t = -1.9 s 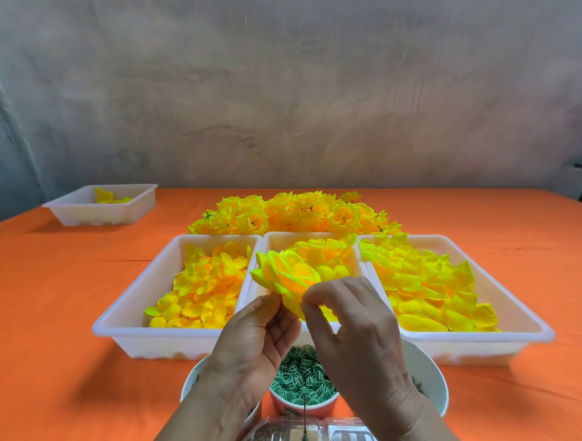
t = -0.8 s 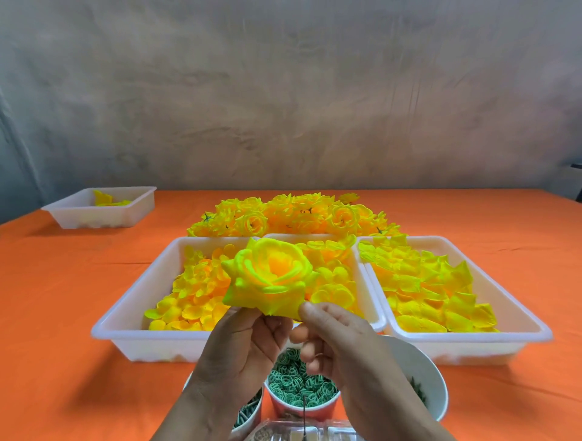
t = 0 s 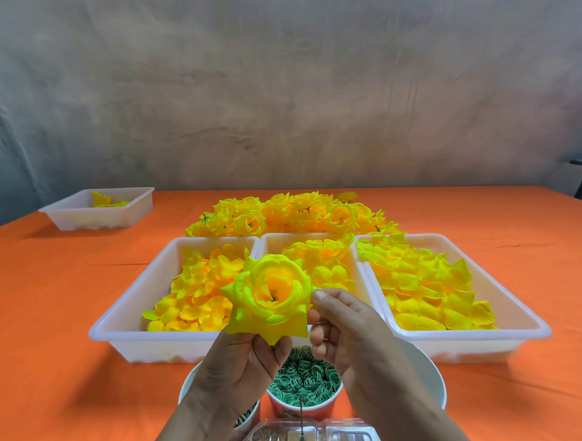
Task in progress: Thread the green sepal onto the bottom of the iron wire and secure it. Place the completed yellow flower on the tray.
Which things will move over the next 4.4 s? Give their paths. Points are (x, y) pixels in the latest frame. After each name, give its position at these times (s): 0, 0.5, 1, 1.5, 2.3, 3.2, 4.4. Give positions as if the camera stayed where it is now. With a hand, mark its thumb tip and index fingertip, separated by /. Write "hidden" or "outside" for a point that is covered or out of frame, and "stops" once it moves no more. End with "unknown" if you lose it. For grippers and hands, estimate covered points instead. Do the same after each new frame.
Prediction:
yellow fabric rose: (270, 296) (284, 301) (278, 290) (311, 249) (382, 221) stops
right hand: (304, 296)/(305, 304) (327, 292)/(326, 301) (323, 285)/(318, 289) (327, 243)/(326, 247) (382, 218)/(390, 229) (385, 231)/(385, 226) (305, 356)/(299, 357)

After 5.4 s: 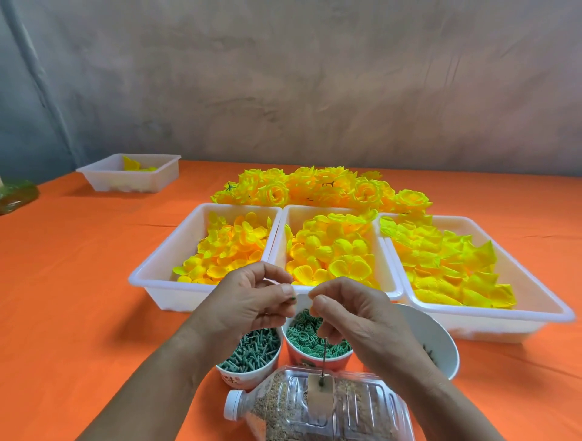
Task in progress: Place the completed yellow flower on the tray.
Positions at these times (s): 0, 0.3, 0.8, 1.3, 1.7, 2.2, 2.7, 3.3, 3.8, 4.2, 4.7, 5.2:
small green plastic stem piece: hidden hidden (321, 305) (331, 319) (328, 338) (328, 338) (324, 344) (323, 380) (322, 379) (321, 380) (322, 369) (323, 374)
left hand: (295, 288)/(292, 282) (317, 286)/(305, 273) (310, 291)/(308, 288) (329, 377)/(332, 354) (333, 377)/(332, 360) (335, 373)/(335, 357) (332, 372)/(330, 358) (300, 360)/(314, 340) (282, 330)/(295, 316) (279, 317)/(290, 304) (285, 326)/(298, 314) (324, 386)/(337, 370)
right hand: (315, 300)/(307, 302) (311, 290)/(302, 285) (319, 307)/(325, 303) (334, 320)/(331, 315) (332, 329)/(323, 330) (330, 331)/(323, 333) (325, 344)/(321, 344) (323, 375)/(324, 379) (323, 374)/(325, 380) (325, 384)/(318, 374) (320, 377)/(325, 376) (322, 387)/(324, 385)

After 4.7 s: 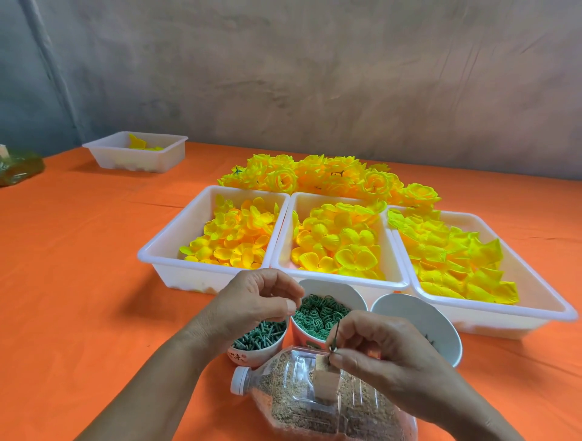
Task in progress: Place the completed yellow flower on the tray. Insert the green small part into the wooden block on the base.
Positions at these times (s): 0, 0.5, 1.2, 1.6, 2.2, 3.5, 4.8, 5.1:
small green plastic stem piece: (332, 350) (332, 355) (341, 318) (341, 315) (341, 316) (333, 351) stops
left hand: (296, 308)/(308, 297) (333, 366)/(347, 352) (345, 337)/(357, 324) (348, 332)/(355, 321) (346, 334)/(356, 322) (318, 371)/(326, 341) (238, 244)/(242, 243) (249, 228)/(242, 220)
right hand: (330, 358)/(335, 357) (331, 367)/(333, 365) (338, 363)/(331, 362) (328, 365)/(333, 364) (336, 363)/(329, 365) (350, 351)/(334, 330) (351, 252)/(343, 249) (340, 259)/(337, 265)

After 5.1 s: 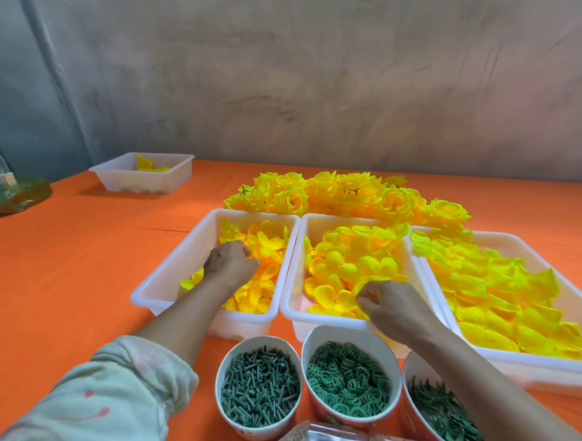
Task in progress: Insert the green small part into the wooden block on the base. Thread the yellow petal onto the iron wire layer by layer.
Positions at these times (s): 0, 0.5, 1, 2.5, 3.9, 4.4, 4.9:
yellow four-lobed petal: hidden hidden hidden (383, 318) (379, 440) outside (377, 440)
left hand: (256, 259)/(247, 249) (264, 247)/(268, 242) (260, 246)/(253, 257) (342, 401)/(345, 349) outside/(383, 394) (364, 428)/(370, 386) (359, 434)/(367, 387)
right hand: (360, 297)/(356, 303) (357, 298)/(364, 309) (359, 298)/(376, 315) (379, 312)/(381, 285) (359, 423)/(354, 385) (382, 415)/(358, 369) (387, 428)/(362, 361)

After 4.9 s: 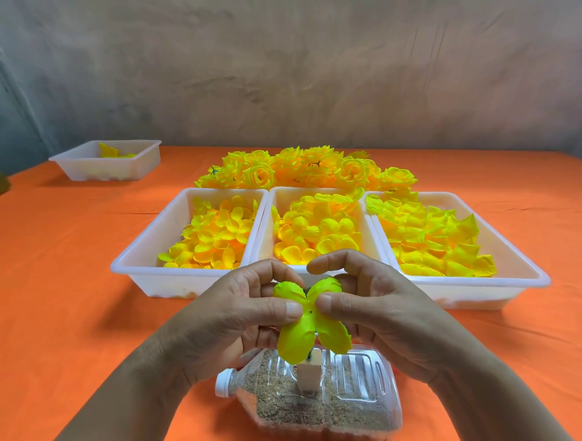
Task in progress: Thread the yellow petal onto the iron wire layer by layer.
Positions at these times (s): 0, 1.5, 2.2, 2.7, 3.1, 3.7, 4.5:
yellow four-lobed petal: (311, 316) (312, 349) (312, 353) (312, 357) stops
left hand: (300, 316)/(308, 289) (303, 351)/(309, 322) (304, 350)/(309, 324) (295, 321)/(298, 308) (282, 298)/(288, 290) (278, 302)/(285, 293) (306, 344)/(318, 321)
right hand: (317, 305)/(304, 272) (310, 339)/(301, 317) (310, 339)/(307, 325) (328, 317)/(324, 307) (343, 266)/(341, 266) (294, 305)/(290, 305) (311, 293)/(307, 294)

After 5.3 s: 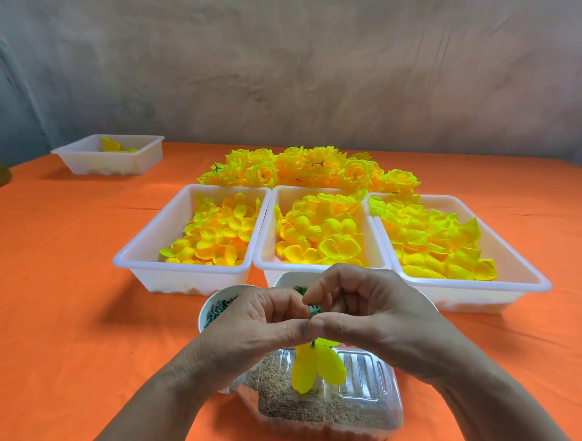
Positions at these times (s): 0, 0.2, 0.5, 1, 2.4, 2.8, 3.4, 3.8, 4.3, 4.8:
green plastic ring sepal: (314, 311) (310, 314) (311, 319) (316, 339) (314, 340) (313, 345) (315, 340) (315, 339) (314, 345) (316, 347)
left hand: (322, 329)/(317, 329) (323, 326)/(317, 321) (315, 339)/(316, 327) (311, 343)/(316, 328) (328, 357)/(328, 345) (308, 364)/(320, 316) (309, 343)/(315, 320) (310, 340)/(318, 320) (314, 355)/(322, 327) (329, 359)/(327, 344)
right hand: (303, 332)/(305, 314) (301, 334)/(301, 314) (303, 340)/(300, 320) (311, 360)/(307, 345) (310, 355)/(310, 336) (324, 356)/(315, 332) (308, 361)/(301, 352) (306, 354)/(301, 347) (348, 353)/(319, 316) (349, 331)/(324, 303)

